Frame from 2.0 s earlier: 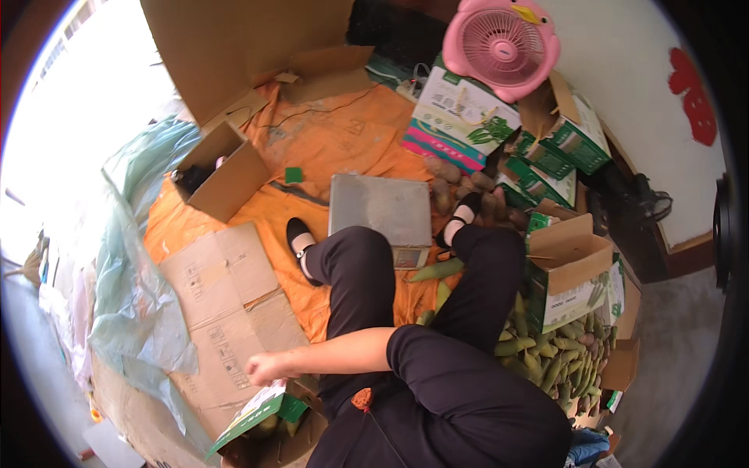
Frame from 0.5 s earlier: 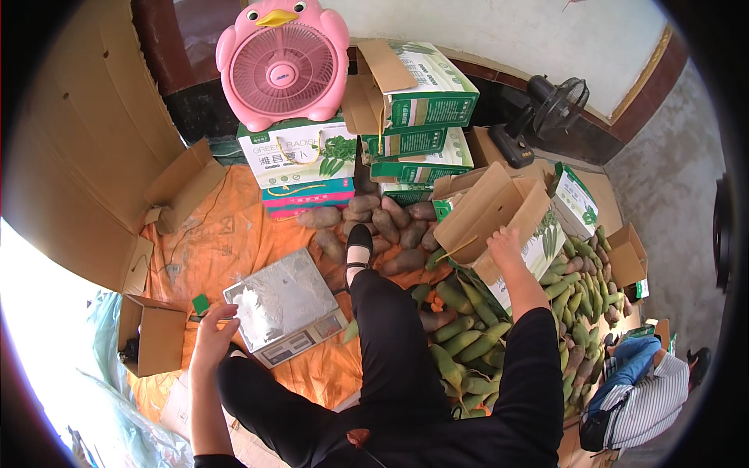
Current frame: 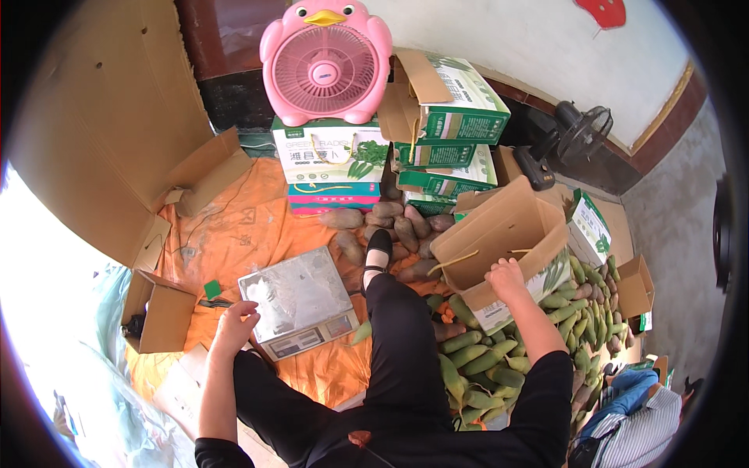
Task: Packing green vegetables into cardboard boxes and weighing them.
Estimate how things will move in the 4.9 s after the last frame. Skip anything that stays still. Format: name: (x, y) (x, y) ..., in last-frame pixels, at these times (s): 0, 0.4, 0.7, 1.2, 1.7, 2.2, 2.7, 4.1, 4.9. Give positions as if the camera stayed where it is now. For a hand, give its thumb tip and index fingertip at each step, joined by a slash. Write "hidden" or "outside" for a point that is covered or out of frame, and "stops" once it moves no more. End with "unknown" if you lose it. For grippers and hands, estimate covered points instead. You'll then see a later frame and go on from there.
green and white cardboard box with yellow handle: (503, 252) (483, 251) (386, 216) (271, 270) (274, 273) (283, 273) (284, 271) (285, 278) (281, 282)
green radish: hidden hidden hidden hidden hidden (422, 316) (422, 316) (446, 298) (434, 284)
left hand: (257, 317)/(254, 306) (258, 318)/(256, 306) (248, 315)/(244, 301) (204, 306)/(189, 290) (232, 307)/(225, 297) (259, 332)/(254, 311) (263, 326)/(265, 316) (270, 334)/(273, 329) (271, 335)/(273, 330)
right hand: (495, 285)/(494, 282) (467, 269)/(471, 262) (375, 258)/(377, 254) (252, 315)/(254, 315) (285, 304)/(276, 286) (426, 322)/(429, 316) (407, 356)/(406, 352) (439, 321)/(457, 307) (431, 310)/(432, 301)

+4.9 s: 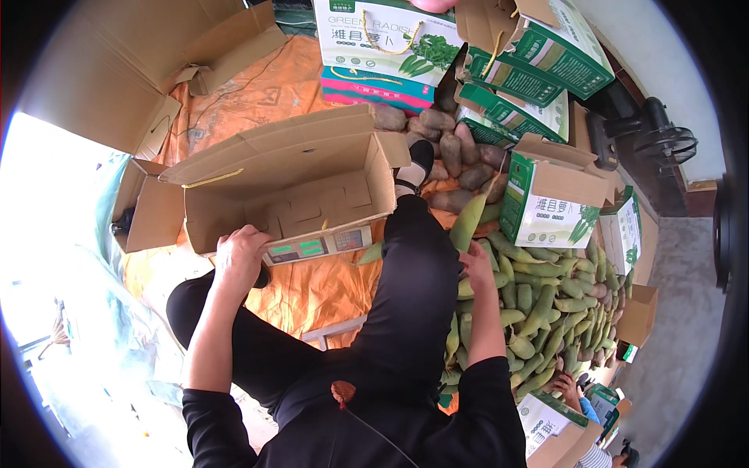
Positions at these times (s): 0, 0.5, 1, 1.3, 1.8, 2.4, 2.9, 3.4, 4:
green and white printed cardboard box: (552, 433) (552, 433) (552, 433) (552, 433) (552, 433) (552, 433) (552, 433) (552, 433) (573, 193)
green radish: (467, 222) (362, 168) (316, 215) (355, 211) stops
green radish: hidden hidden hidden hidden hidden (474, 335) (460, 338) (528, 202) (326, 201)
right hand: (457, 252)/(459, 242) (397, 212)/(396, 164) (347, 204)/(339, 195) (366, 187)/(359, 154) (461, 292)/(464, 276) (445, 316)/(454, 303) (452, 317)/(465, 301) (534, 234)/(586, 199) (496, 206)/(522, 196)

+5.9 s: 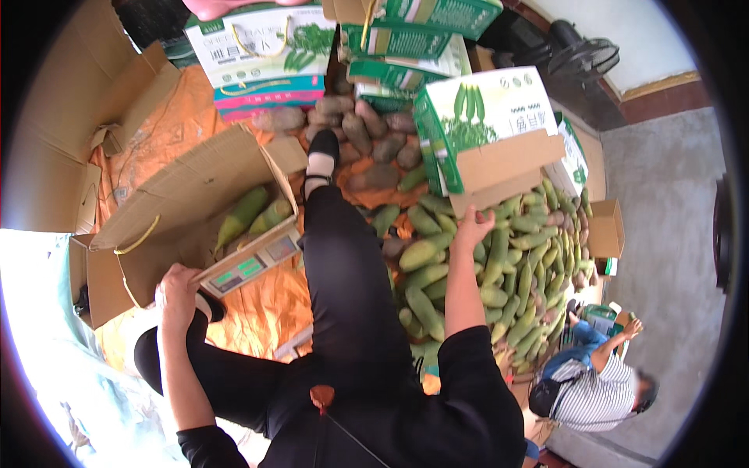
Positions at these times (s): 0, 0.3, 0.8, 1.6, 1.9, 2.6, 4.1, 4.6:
green and white cardboard box with yellow handle: (201, 216) (202, 217) (203, 215) (189, 227) (204, 216) (202, 217) (200, 216) (194, 219)
green radish: hidden (425, 274) (421, 282) (185, 183) (183, 233) (205, 246) stops
green radish: hidden hidden hidden hidden hidden (427, 276) (440, 161) (219, 176)
right hand: (469, 205)/(489, 211) (414, 287)/(426, 274) (412, 301)/(425, 275) (180, 234)/(151, 179) (183, 250)/(162, 214) (417, 260)/(419, 248) (460, 195)/(483, 159) (212, 189)/(221, 141)

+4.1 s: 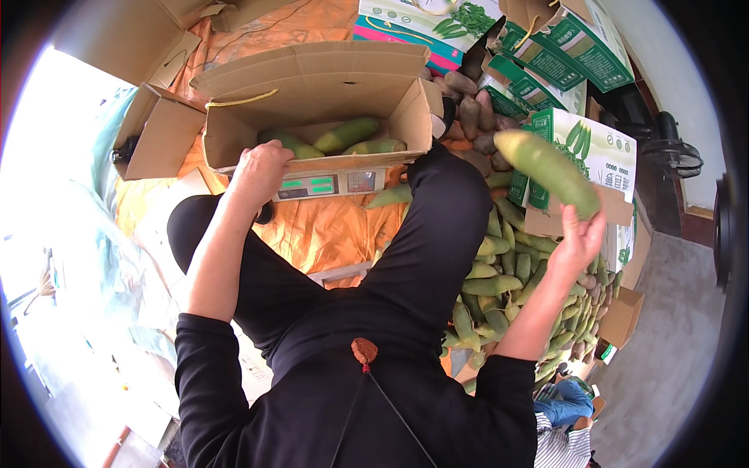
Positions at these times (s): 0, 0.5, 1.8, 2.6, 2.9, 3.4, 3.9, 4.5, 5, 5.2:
green and white cardboard box with yellow handle: (314, 111) (307, 111) (330, 109) (317, 113) (316, 112) (316, 110) (316, 112) (317, 109) (355, 102) (337, 104)
green radish: (548, 172) (347, 86) (350, 134) stops
green radish: hidden hidden (540, 288) (537, 281) (534, 280) (536, 187) (316, 102) (355, 119) stops
left hand: (281, 169)/(287, 161) (287, 167)/(288, 166) (289, 164)/(293, 157) (282, 168)/(285, 162) (281, 170)/(285, 164) (283, 169)/(286, 168) (287, 171)/(287, 165) (301, 165)/(295, 154) (328, 139)/(320, 129) (301, 145)/(296, 136)
right hand: (566, 202)/(588, 185) (377, 84)/(401, 51) (523, 300)/(530, 309) (537, 282)/(528, 286) (529, 295)/(520, 289) (550, 242)/(536, 227) (394, 96)/(391, 94) (485, 244)/(481, 241) (465, 296)/(463, 296) (442, 295)/(444, 291)

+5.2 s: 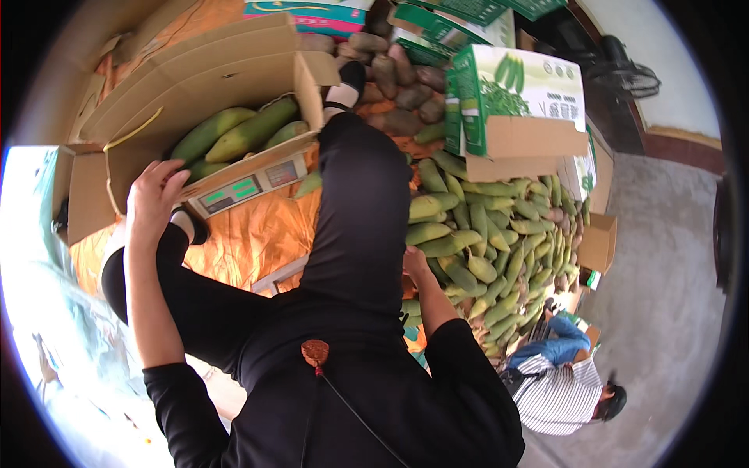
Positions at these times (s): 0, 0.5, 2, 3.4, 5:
green and white cardboard box with yellow handle: (208, 117) (200, 125) (188, 129) (186, 128) (191, 123)
green radish: (451, 243) (433, 240) (387, 81) (213, 121) (213, 121)
left hand: (184, 173)/(180, 165) (171, 186)/(167, 177) (180, 184)/(180, 183) (175, 175)/(174, 171) (164, 181)/(163, 173)
right hand: (393, 263)/(394, 259) (437, 233)/(442, 229) (551, 81)/(513, 96) (329, 47)/(328, 39) (355, 199)/(351, 189)

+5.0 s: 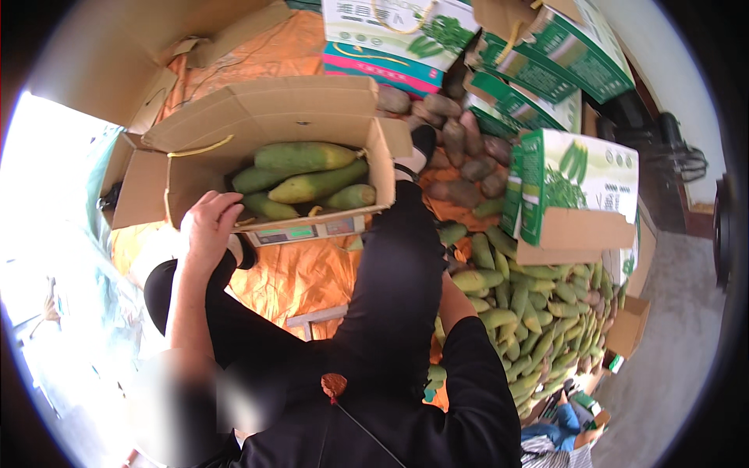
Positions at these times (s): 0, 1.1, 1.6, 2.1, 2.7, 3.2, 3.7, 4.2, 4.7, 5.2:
green and white cardboard box with yellow handle: (275, 158) (247, 171) (243, 177) (272, 165) (268, 165) (272, 157) (138, 211) (159, 368) (206, 377) (206, 377)
green radish: hidden (512, 199) (328, 143) (304, 201) (304, 201) (304, 201) (304, 201) (304, 201) hidden hidden
left hand: (237, 208)/(237, 199) (234, 201)/(232, 191) (213, 191)/(210, 175) (206, 193)/(204, 178) (174, 179)/(161, 169) (198, 190)/(192, 198) (135, 258)/(135, 268) (179, 395)/(178, 402) (157, 385)/(157, 387) (127, 319)/(126, 313)
right hand: (418, 259)/(417, 248) (528, 212)/(543, 202) (317, 148)/(340, 124) (402, 134)/(412, 126) (390, 171)/(413, 166) (390, 149)/(407, 154) (224, 152)/(250, 144) (199, 316)/(203, 309) (183, 330)/(186, 325) (223, 194)/(225, 194)

